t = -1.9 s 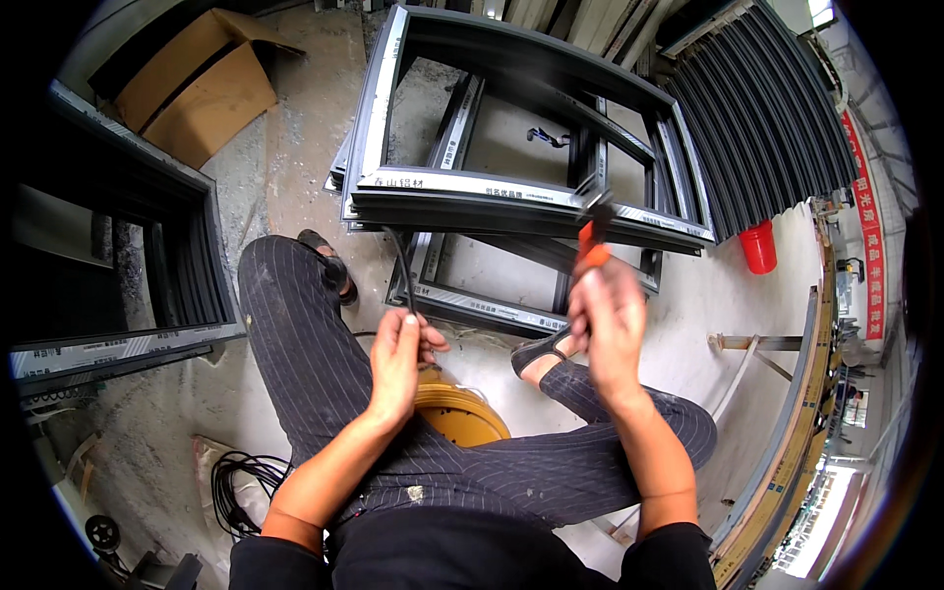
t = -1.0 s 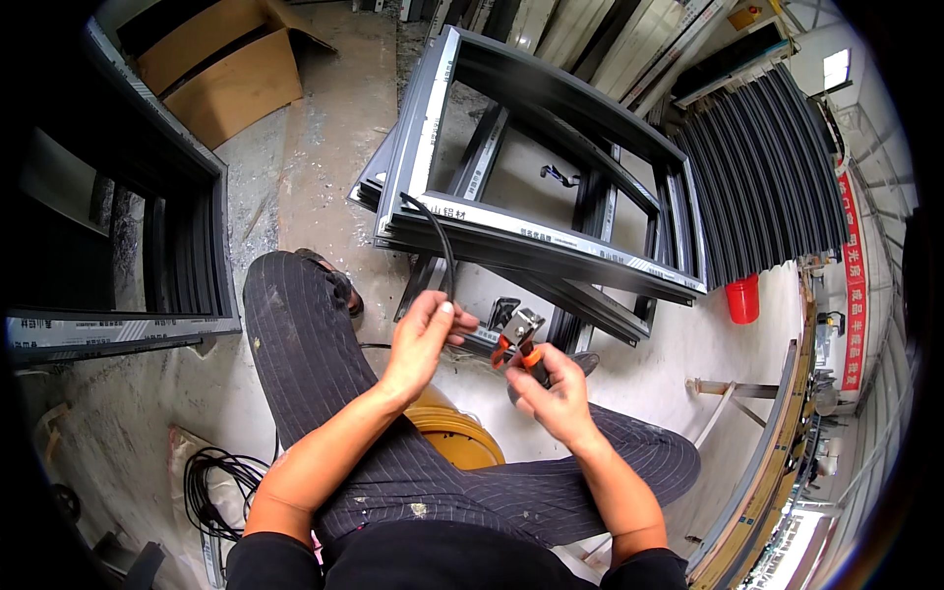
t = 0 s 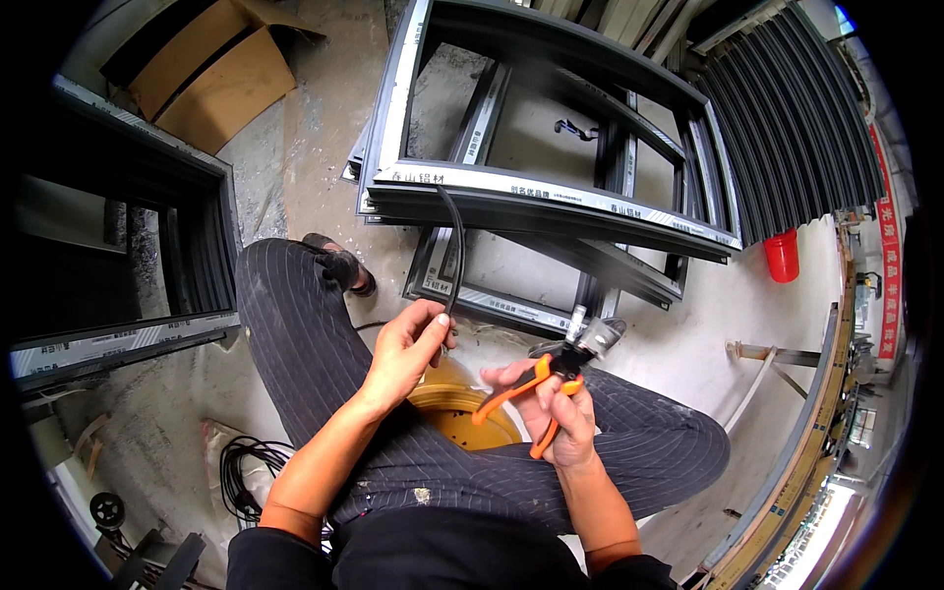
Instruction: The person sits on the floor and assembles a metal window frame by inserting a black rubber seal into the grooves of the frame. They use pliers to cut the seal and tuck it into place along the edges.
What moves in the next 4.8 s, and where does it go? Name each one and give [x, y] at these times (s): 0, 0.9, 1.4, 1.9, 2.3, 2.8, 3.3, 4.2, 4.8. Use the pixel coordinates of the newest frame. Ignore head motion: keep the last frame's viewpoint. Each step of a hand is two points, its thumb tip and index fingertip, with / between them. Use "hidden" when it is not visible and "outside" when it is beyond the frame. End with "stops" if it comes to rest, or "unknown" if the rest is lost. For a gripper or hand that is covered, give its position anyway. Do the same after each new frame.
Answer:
orange-handled cutting pliers: [561, 369] [469, 393] [471, 394] [696, 478] hidden hidden hidden [643, 324] [616, 295]
black rubber seal strip: [457, 273] [493, 329] [480, 344] [431, 319] [400, 135] [460, 157] [527, 212] [530, 227] [476, 251]
dark metal window frame with white tape: [558, 118] [558, 118] [558, 118] [558, 118] [558, 118] [562, 133] [576, 159] [579, 178] [559, 149]
left hand: [445, 317]/[453, 325] [442, 380]/[442, 372] [444, 384]/[443, 374] [415, 355]/[416, 351] [418, 167]/[412, 163] [448, 192]/[444, 189] [524, 247]/[518, 250] [520, 254]/[509, 255] [474, 262]/[462, 260]
right hand: [558, 397]/[541, 389] [477, 421]/[484, 381] [485, 418]/[491, 391] [725, 478]/[733, 434] [650, 461]/[657, 429] [639, 449]/[639, 422] [650, 432]/[647, 408] [655, 303]/[651, 306] [620, 260]/[614, 260]

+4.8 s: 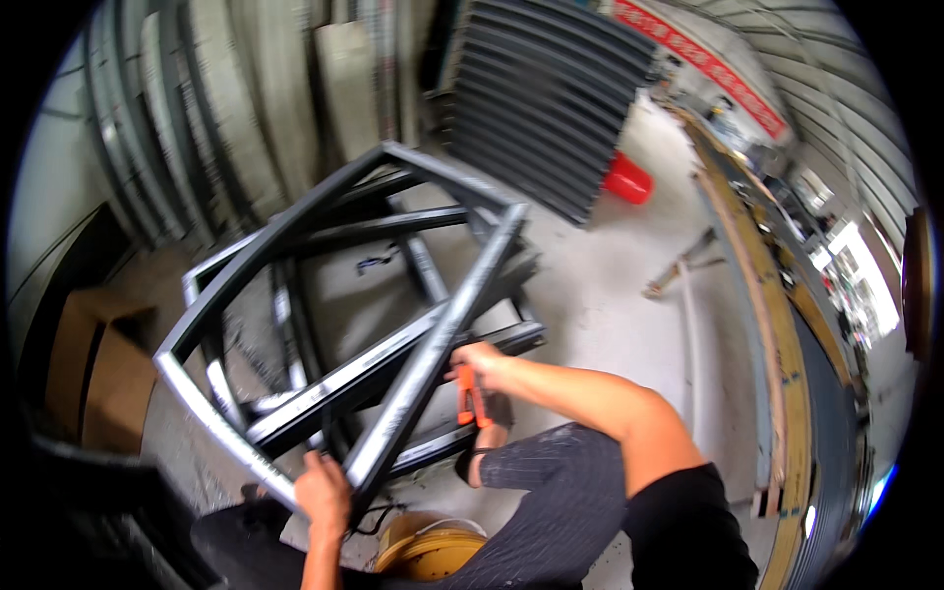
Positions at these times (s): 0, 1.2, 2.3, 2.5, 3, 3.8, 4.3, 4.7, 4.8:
orange-handled cutting pliers: [470, 386] [370, 530] [365, 553] [366, 557] [372, 536] [370, 549] [375, 550] stops
black rubber seal strip: [325, 450] hidden [309, 537] [317, 537] [316, 522] [322, 520] [327, 522] [313, 510] [310, 510]
dark metal window frame with white tape: [354, 302] [365, 319] [314, 339] stops
left hand: [328, 459]/[321, 462] [307, 529]/[315, 517] [297, 530]/[290, 526] [307, 529]/[305, 528] [311, 517]/[304, 516] [322, 517]/[322, 520] [332, 523]/[332, 529] [301, 501]/[310, 502] [287, 493]/[298, 491]
right hand: [450, 360]/[447, 361] [383, 561]/[369, 532] [370, 560]/[358, 551] [360, 564]/[358, 557] [365, 549]/[375, 542] [381, 552]/[380, 546] stops

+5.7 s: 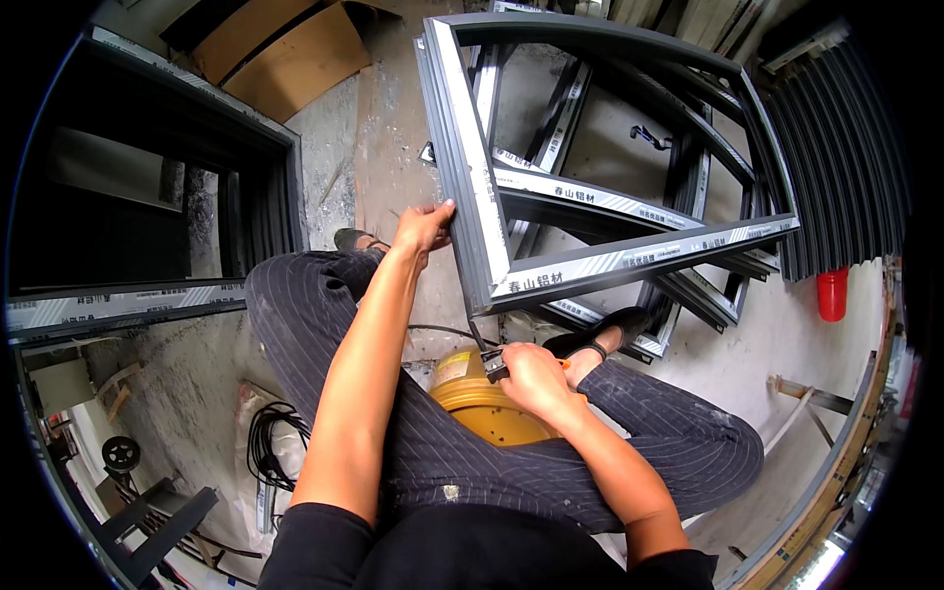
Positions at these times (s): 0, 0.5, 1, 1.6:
orange-handled cutting pliers: [503, 367] [518, 356] [535, 325] [536, 322]
black rubber seal strip: [463, 288] [466, 293] [471, 307] [473, 311]
left hand: [454, 200]/[453, 215] [464, 253]/[464, 263] [465, 309]/[467, 308] [483, 315]/[480, 319]
right hand: [507, 376]/[511, 367] [517, 365]/[524, 354] [535, 330]/[529, 309] [537, 327]/[531, 306]

